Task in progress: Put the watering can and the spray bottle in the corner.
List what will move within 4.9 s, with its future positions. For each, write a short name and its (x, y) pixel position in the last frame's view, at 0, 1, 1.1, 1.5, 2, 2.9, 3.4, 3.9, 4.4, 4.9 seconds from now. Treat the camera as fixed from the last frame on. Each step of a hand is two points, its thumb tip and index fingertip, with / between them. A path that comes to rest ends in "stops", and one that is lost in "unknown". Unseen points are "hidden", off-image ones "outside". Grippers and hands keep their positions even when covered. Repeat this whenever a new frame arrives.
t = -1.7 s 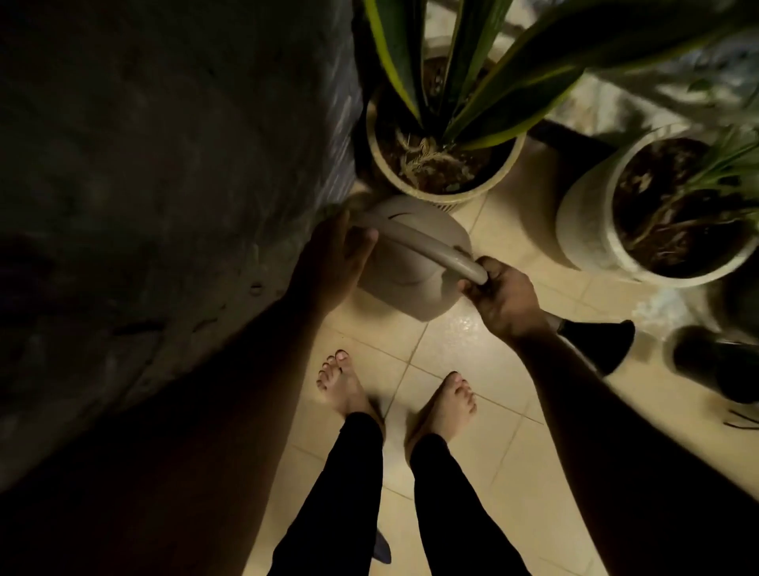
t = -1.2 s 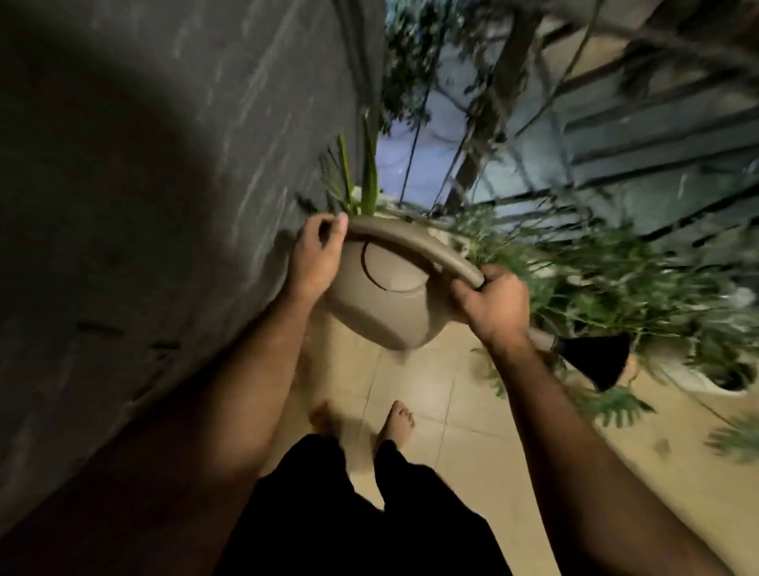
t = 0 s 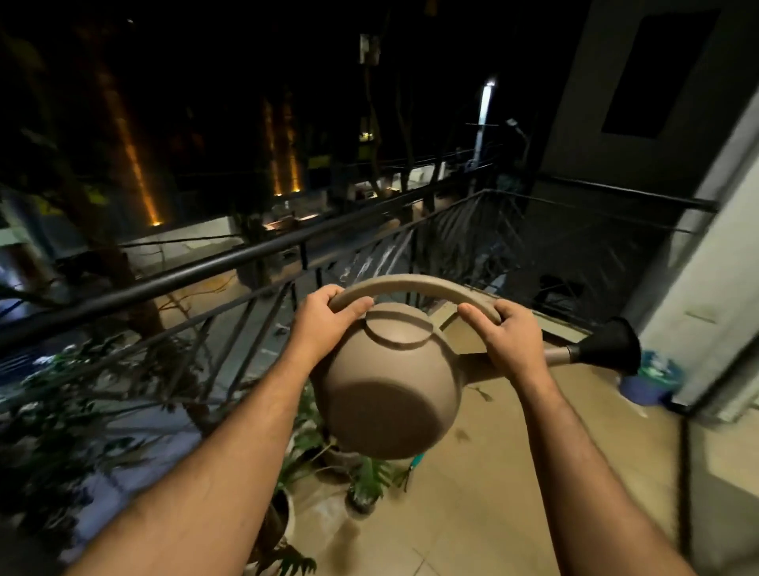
beige watering can with black spout head: (391, 374) (535, 295) (540, 291) (580, 285) (595, 268) (541, 236) (514, 237) (492, 264) (480, 298) (477, 304)
left hand: (368, 297)/(355, 308) (541, 265)/(532, 262) (551, 266)/(541, 262) (590, 268)/(579, 265) (594, 256)/(587, 252) (525, 229)/(520, 233) (506, 233)/(505, 240) (484, 261)/(479, 266) (474, 294)/(469, 298) (472, 299)/(465, 302)
right hand: (459, 302)/(478, 328) (574, 276)/(580, 281) (577, 275)/(583, 280) (606, 272)/(615, 276) (610, 257)/(613, 260) (548, 231)/(548, 234) (522, 238)/(519, 240) (505, 269)/(502, 271) (495, 306)/(491, 306) (490, 314)/(487, 314)

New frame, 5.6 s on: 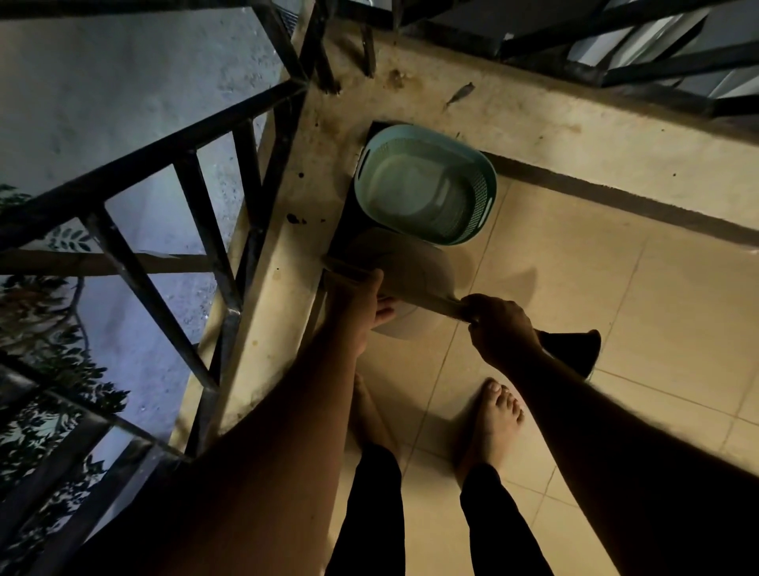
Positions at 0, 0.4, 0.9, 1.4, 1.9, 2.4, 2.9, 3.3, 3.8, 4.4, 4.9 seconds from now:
beige watering can with black spout head: (400, 285) (401, 291) (424, 304) (424, 304) hidden hidden hidden hidden hidden hidden hidden
left hand: (382, 275)/(359, 271) (383, 284)/(358, 281) (429, 313)/(376, 274) unknown
right hand: (475, 315)/(459, 299) (478, 316)/(465, 302) (500, 347)/(519, 301) unknown

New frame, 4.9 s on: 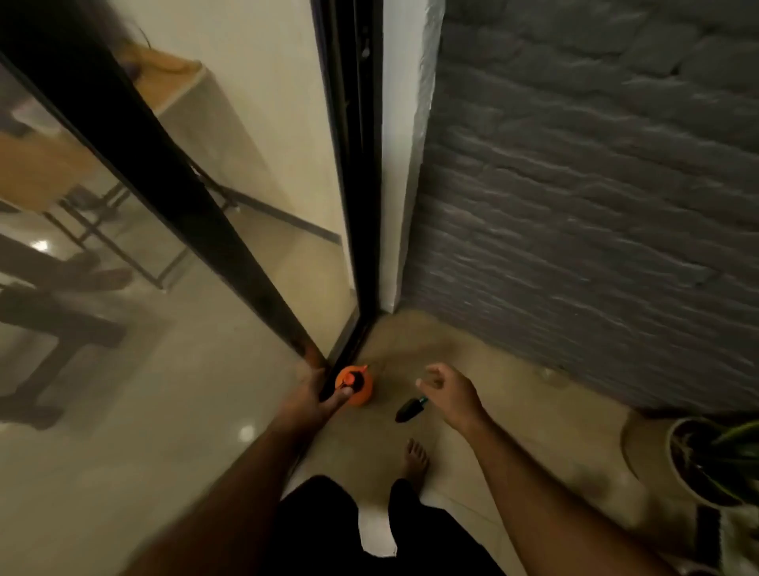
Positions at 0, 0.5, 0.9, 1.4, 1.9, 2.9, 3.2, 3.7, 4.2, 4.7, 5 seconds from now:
orange pump spray bottle: (353, 384) (353, 384) (353, 384) (363, 376) (420, 318) outside outside outside hidden hidden hidden
left hand: (351, 392)/(328, 373) (342, 380)/(339, 398) (323, 393)/(331, 406) (335, 374)/(348, 374) (410, 298)/(409, 292) outside outside unknown
right hand: (415, 383)/(424, 372) (377, 374)/(384, 376) (370, 361)/(370, 367) (373, 353)/(368, 359) (455, 296)/(435, 309) outside outside unknown

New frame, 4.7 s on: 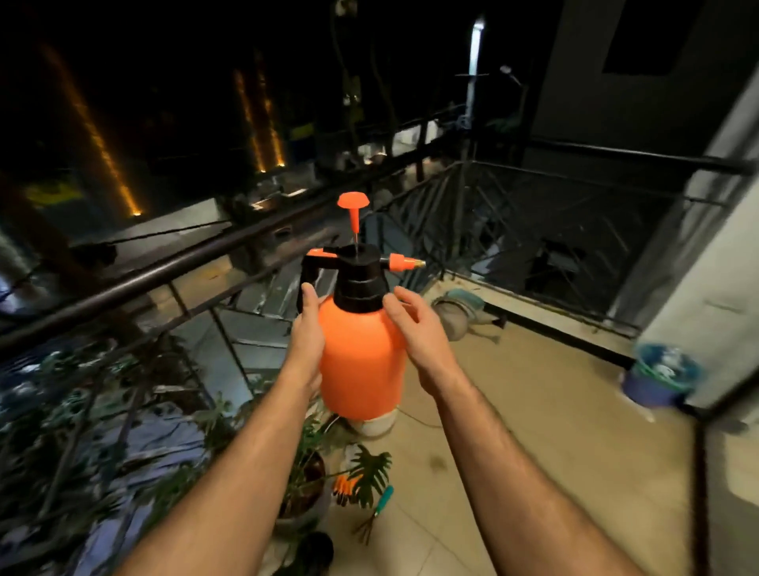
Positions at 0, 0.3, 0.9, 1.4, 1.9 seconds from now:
orange pump spray bottle: (361, 344) (422, 313) (496, 259) (515, 216) (508, 221)
left hand: (312, 281)/(343, 298) (390, 258)/(408, 281) (466, 230)/(474, 252) (484, 214)/(491, 224) (485, 205)/(494, 216)
right hand: (379, 297)/(390, 288) (488, 245)/(454, 259) (522, 213)/(524, 222) (525, 200)/(530, 203) (509, 211)/(513, 212)

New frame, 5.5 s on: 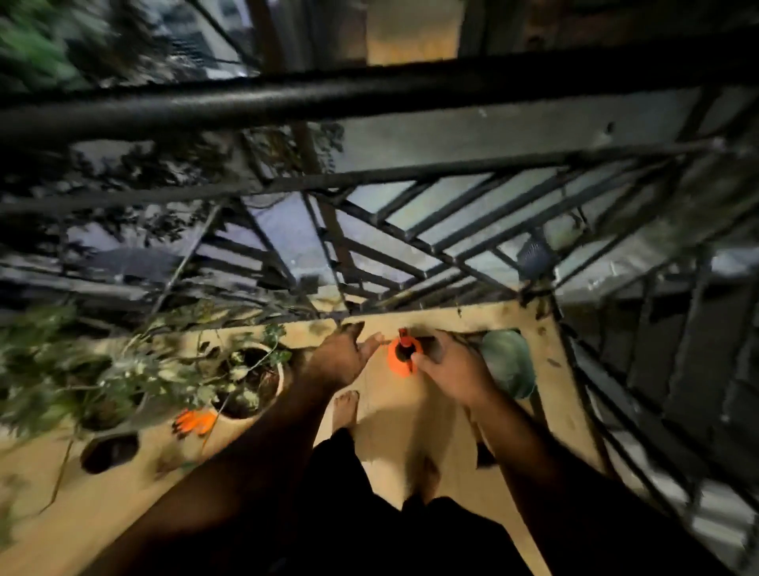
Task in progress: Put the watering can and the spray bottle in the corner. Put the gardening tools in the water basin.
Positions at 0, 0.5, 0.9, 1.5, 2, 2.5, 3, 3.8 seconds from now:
left hand: (381, 331)/(360, 323) (171, 536)/(159, 521) outside outside outside outside outside outside
right hand: (414, 356)/(426, 342) (247, 481)/(254, 439) outside outside outside outside outside outside

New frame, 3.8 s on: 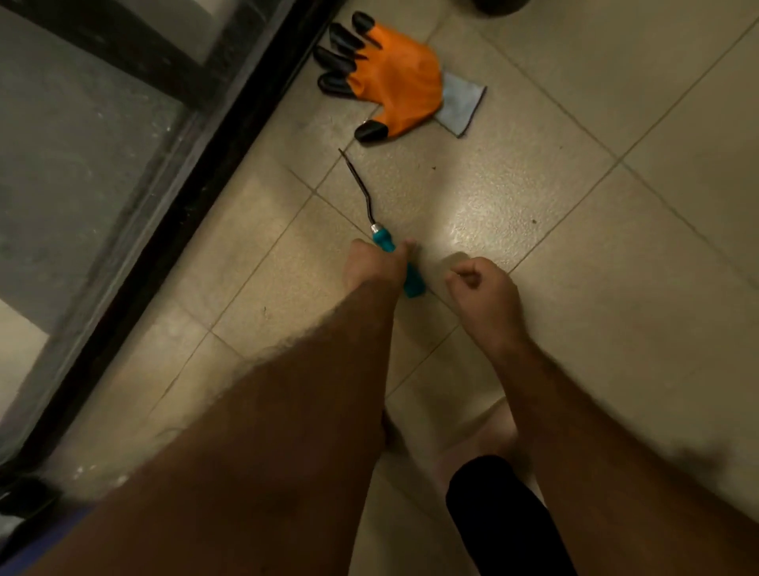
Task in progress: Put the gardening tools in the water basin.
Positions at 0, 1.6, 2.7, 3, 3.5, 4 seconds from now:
thin weeder with teal handle: (378, 230) hidden outside hidden hidden hidden

